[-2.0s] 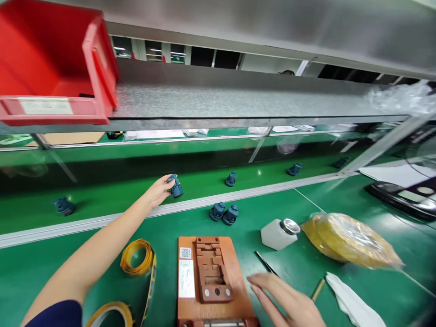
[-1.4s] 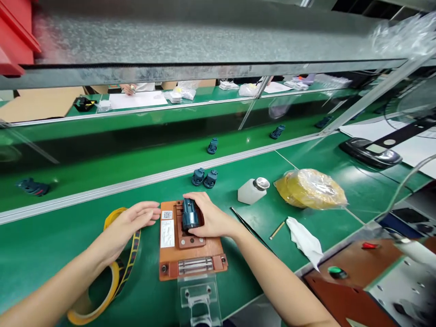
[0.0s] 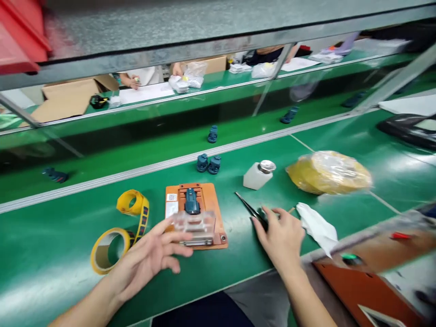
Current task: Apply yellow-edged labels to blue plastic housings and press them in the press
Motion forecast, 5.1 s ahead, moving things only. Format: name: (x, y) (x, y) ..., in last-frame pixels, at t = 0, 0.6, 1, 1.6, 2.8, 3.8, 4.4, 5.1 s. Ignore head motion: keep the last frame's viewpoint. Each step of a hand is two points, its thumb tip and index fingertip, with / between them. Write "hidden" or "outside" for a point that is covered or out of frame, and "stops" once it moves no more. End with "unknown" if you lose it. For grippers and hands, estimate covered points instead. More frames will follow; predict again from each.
black tweezers: (253, 212) (253, 210) (253, 210) (274, 192) (195, 176) (210, 177) stops
left hand: (158, 234)/(178, 219) (107, 272)/(106, 251) (128, 212)/(129, 200) (145, 189)/(143, 184) (142, 189)/(137, 194) (196, 250)/(196, 229) (195, 248)/(197, 228) (195, 245)/(197, 227)
right hand: (255, 213)/(262, 207) (256, 217)/(260, 215) (258, 219)/(262, 216) (265, 199)/(258, 195) (176, 186)/(183, 185) (197, 187)/(202, 187) stops

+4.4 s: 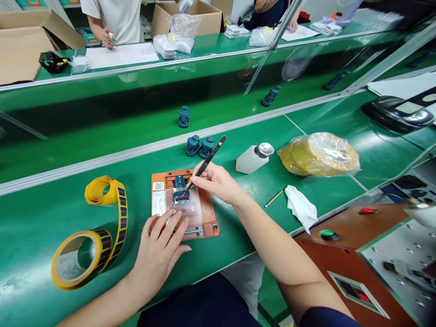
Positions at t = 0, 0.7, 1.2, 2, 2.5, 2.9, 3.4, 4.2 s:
blue plastic housing: (181, 189) (181, 189) (181, 189) (181, 189) (181, 189) (181, 190) (180, 191) (211, 192)
black tweezers: (204, 165) (202, 162) (198, 162) (240, 178) (248, 202) stops
clear hinged jig cover: (184, 207) (184, 207) (184, 207) (183, 205) (190, 262) stops
left hand: (187, 240)/(188, 220) (186, 238)/(188, 219) (185, 234)/(188, 209) (185, 222)/(170, 190) (187, 288)/(197, 279) (180, 271)/(195, 269) (179, 271)/(193, 268) (209, 180)/(207, 168)
right hand: (190, 178)/(195, 177) (188, 177)/(194, 176) (186, 177)/(192, 174) (235, 188)/(233, 183) (213, 206)/(201, 195) (193, 201)/(182, 196) (186, 191)/(180, 182) (214, 211)/(214, 197)

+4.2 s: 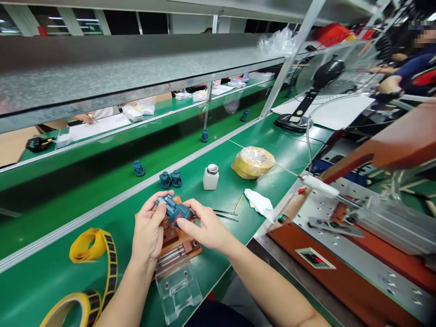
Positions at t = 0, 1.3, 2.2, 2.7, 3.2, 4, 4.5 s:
blue plastic housing: (174, 210) (163, 222) (186, 211) (183, 213) (180, 213) (225, 212) (286, 242)
blue plastic housing: (138, 168) (138, 168) (138, 168) (138, 168) (138, 168) (149, 184) hidden
left hand: (166, 200)/(167, 194) (167, 204)/(162, 211) (193, 220)/(181, 194) (173, 203)/(182, 196) (180, 198)/(178, 190) (151, 182)/(150, 176) unknown
right hand: (177, 222)/(178, 213) (165, 232)/(167, 230) (189, 230)/(189, 203) (187, 227)/(187, 205) (188, 225)/(183, 206) (223, 225)/(229, 209) (255, 250)/(282, 233)

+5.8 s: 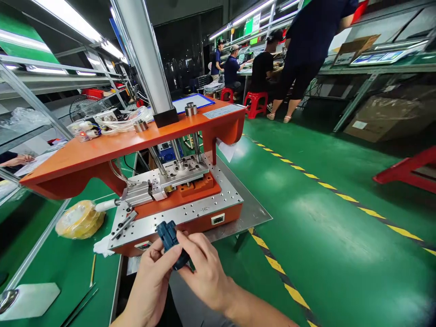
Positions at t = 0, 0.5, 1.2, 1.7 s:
blue plastic housing: (173, 244) (187, 243) (189, 222) (189, 220)
left hand: (179, 243)/(179, 228) (197, 240)/(197, 233) (195, 230)/(190, 212) (194, 229)/(189, 211)
right hand: (183, 254)/(178, 230) (217, 232)/(213, 212) (225, 196)/(220, 200) (225, 196)/(220, 200)

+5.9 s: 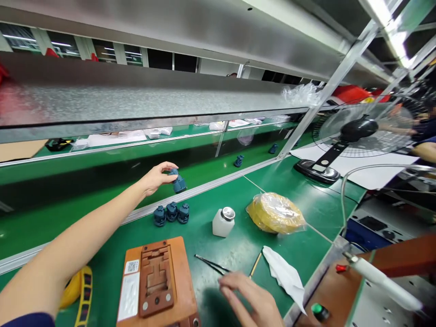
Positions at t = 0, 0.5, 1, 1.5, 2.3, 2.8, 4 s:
blue plastic housing: (178, 182) (143, 270) (151, 277) (150, 295) stops
black tweezers: (213, 265) (213, 265) (213, 265) (209, 283) (223, 256) (94, 302) (63, 305)
roll of yellow-edged labels: (76, 296) (76, 296) (76, 296) (76, 296) outside outside outside
left hand: (179, 175)/(178, 168) (123, 263)/(130, 242) outside outside/(135, 303) (89, 277)/(88, 272) (59, 311)/(59, 305) outside
right hand: (226, 289)/(218, 287) (147, 295)/(140, 238) (151, 317)/(145, 259) (215, 281)/(211, 271) (226, 265)/(221, 260) (108, 290)/(118, 271) (84, 294)/(99, 277)

